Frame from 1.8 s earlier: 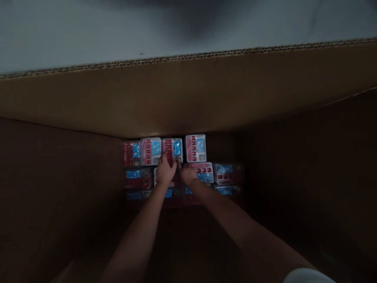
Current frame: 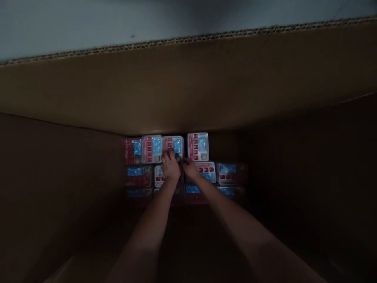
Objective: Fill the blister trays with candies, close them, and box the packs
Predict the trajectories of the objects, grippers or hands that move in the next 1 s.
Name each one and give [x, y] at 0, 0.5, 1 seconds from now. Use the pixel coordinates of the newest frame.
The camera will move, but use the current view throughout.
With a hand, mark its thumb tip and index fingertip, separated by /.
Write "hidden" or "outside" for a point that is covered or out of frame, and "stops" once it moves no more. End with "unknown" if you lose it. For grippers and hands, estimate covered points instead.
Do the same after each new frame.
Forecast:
right hand: [183, 162]/[181, 158] [182, 173]/[177, 166] [180, 167]/[178, 164]

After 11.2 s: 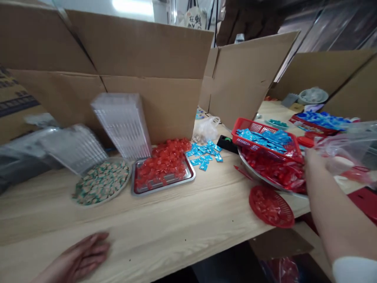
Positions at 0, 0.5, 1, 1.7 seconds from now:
left hand: [97, 235]/[106, 236] [99, 236]/[106, 236] [102, 252]/[113, 247] [195, 207]/[200, 192]

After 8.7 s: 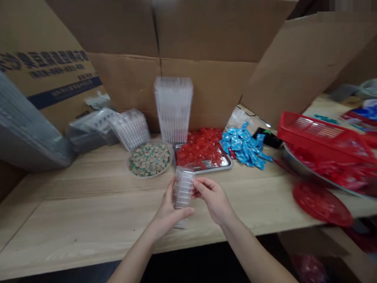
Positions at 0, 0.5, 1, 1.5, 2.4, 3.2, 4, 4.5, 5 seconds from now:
small stack of clear blister trays: [184, 193] [191, 190] [238, 214] [226, 219] [187, 201] [201, 225] [199, 248] [183, 192] [179, 237]
clear blister tray: hidden [232, 199] [241, 179] stops
clear blister tray: hidden hidden hidden [234, 224] [272, 221] [258, 207] stops
clear blister tray: hidden hidden hidden hidden hidden hidden hidden [227, 231] [223, 219]
left hand: [193, 208]/[175, 178] [201, 197]/[187, 180] [238, 225]/[216, 190] [224, 220]/[209, 194] [218, 205]/[215, 178] [210, 221]/[203, 198] [213, 245]/[200, 210] [192, 189]/[191, 187] [188, 240]/[180, 209]
right hand: [194, 181]/[191, 182] [258, 192]/[254, 193] [252, 206]/[244, 207] [272, 228]/[263, 228] [301, 235]/[304, 230] [227, 216]/[222, 217] [229, 232]/[223, 233] [252, 251]/[249, 246] [207, 236]/[201, 233]

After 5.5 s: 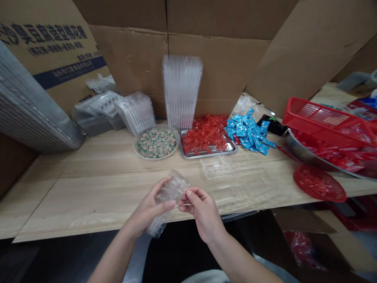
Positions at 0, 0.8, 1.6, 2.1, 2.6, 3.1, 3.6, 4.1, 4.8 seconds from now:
small stack of clear blister trays: [167, 203] [181, 205] [181, 195] hidden hidden hidden hidden hidden hidden
clear blister tray: hidden [182, 176] [184, 170] [182, 169] [182, 169] [182, 169] hidden hidden hidden
clear blister tray: hidden hidden hidden [136, 100] [134, 83] [155, 185] [148, 170] stops
clear blister tray: hidden hidden hidden hidden hidden hidden [134, 97] [139, 98] [122, 178]
left hand: [171, 193]/[166, 176] [186, 221]/[199, 194] [192, 225]/[199, 196] [143, 104]/[130, 86] [138, 90]/[125, 69] [149, 197]/[154, 169] [138, 108]/[123, 94] [141, 102]/[135, 87] [108, 192]/[124, 158]
right hand: [189, 188]/[188, 193] [231, 230]/[226, 214] [205, 183]/[197, 177] unknown

